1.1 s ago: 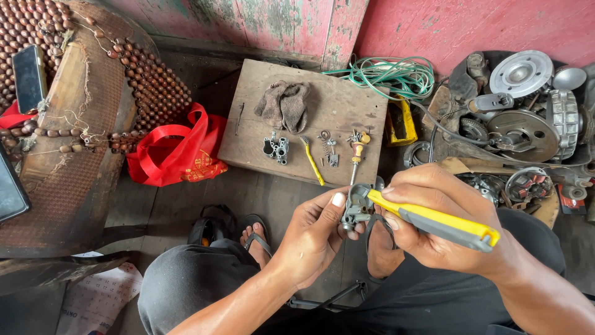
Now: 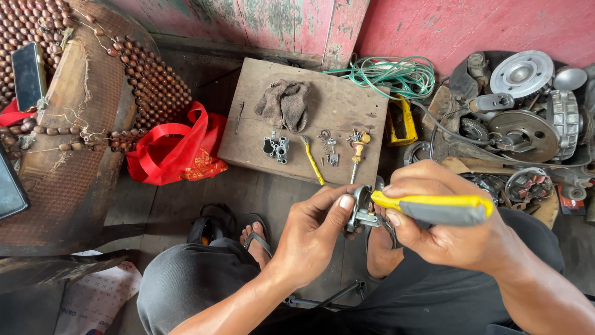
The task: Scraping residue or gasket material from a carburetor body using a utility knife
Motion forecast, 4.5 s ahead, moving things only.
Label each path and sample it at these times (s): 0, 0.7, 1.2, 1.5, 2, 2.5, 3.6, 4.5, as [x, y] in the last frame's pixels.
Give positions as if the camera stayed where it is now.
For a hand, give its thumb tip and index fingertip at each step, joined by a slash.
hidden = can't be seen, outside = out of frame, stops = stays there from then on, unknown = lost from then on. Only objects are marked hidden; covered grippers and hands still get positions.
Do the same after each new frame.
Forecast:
yellow and gray utility knife: [432, 207] [432, 220] [439, 228] [445, 224] [525, 193] [496, 223] [435, 230] [436, 233]
gray metal carburetor bowl: [361, 209] [357, 207] [357, 208] [359, 208] [364, 217] [361, 212] [355, 195] [357, 198]
left hand: [348, 200]/[364, 192] [342, 194]/[366, 195] [342, 196]/[367, 201] [342, 199]/[365, 192] [344, 205]/[375, 198] [343, 201]/[369, 190] [363, 220]/[359, 177] [372, 225]/[361, 181]
right hand: [393, 212]/[386, 193] [396, 220]/[386, 192] [400, 226]/[391, 199] [400, 224]/[395, 198] [478, 201]/[477, 170] [426, 225]/[427, 199] [392, 219]/[392, 198] [384, 225]/[391, 198]

